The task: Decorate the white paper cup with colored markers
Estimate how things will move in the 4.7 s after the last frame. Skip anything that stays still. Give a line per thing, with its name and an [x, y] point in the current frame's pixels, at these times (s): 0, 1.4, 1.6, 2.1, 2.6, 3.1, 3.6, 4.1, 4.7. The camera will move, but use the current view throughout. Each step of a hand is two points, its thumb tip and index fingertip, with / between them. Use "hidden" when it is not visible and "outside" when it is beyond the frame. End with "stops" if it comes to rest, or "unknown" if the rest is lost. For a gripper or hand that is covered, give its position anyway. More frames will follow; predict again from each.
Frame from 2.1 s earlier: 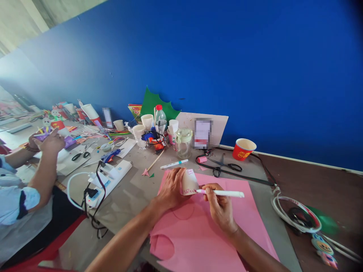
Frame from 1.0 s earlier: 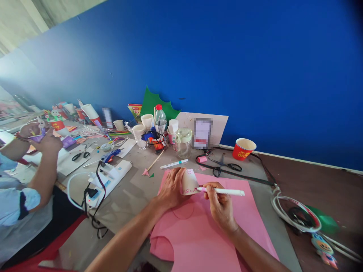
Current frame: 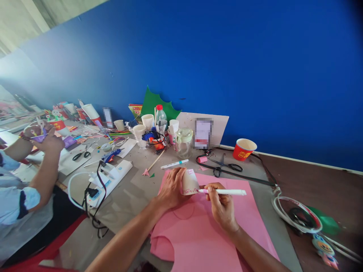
white marker with pink tip: [223, 192] [223, 192] [222, 192] [224, 190] [223, 191] [231, 188] [216, 194] [215, 194] [221, 204]
right hand: [210, 185]/[206, 192] [210, 186]/[205, 192] [209, 186]/[204, 192] [211, 184]/[207, 191] [209, 186]/[206, 193] [219, 179]/[213, 176] [206, 183]/[204, 177] [206, 184]/[204, 177] [207, 194]/[199, 199]

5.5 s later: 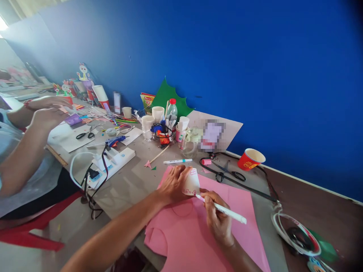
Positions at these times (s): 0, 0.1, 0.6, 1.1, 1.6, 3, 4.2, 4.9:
white marker with pink tip: [221, 209] [221, 209] [226, 205] [224, 205] [228, 200] [209, 202] [204, 204] [219, 212]
right hand: [208, 196]/[200, 199] [207, 196]/[200, 198] [213, 193]/[205, 198] [211, 193]/[204, 198] [217, 189]/[208, 194] [205, 195]/[199, 189] [204, 198]/[196, 196] [210, 202]/[202, 188]

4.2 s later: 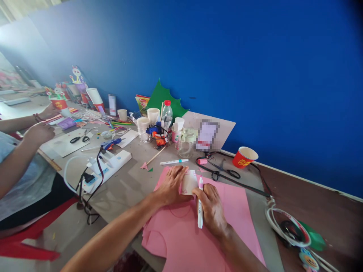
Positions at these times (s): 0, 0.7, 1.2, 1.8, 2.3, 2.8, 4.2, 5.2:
white marker with pink tip: [200, 203] [214, 209] [215, 209] [215, 209] [213, 209] [213, 210] [216, 209] [216, 208]
left hand: [191, 197]/[188, 167] [190, 190]/[187, 167] stops
right hand: [201, 197]/[193, 195] [206, 200]/[197, 187] [204, 199]/[194, 196] stops

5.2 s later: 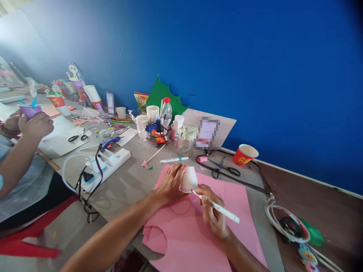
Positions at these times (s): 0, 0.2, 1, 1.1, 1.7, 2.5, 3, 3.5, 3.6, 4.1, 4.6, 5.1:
white marker with pink tip: [216, 206] [216, 206] [219, 205] [219, 205] [219, 206] [220, 199] [205, 198] [216, 205] [212, 208] stops
left hand: [190, 187]/[188, 166] [189, 187]/[188, 166] [190, 187]/[188, 167] [190, 187]/[188, 166] [190, 188]/[188, 166] [191, 194]/[185, 163] [193, 197]/[187, 165] [190, 190]/[185, 163] stops
right hand: [205, 195]/[194, 194] [205, 196]/[195, 195] [208, 194]/[195, 195] [209, 194]/[196, 194] [208, 195]/[197, 194] [210, 188]/[207, 177] [203, 192]/[195, 187] [205, 194]/[202, 184] [205, 200]/[198, 186] [202, 195]/[196, 192] stops

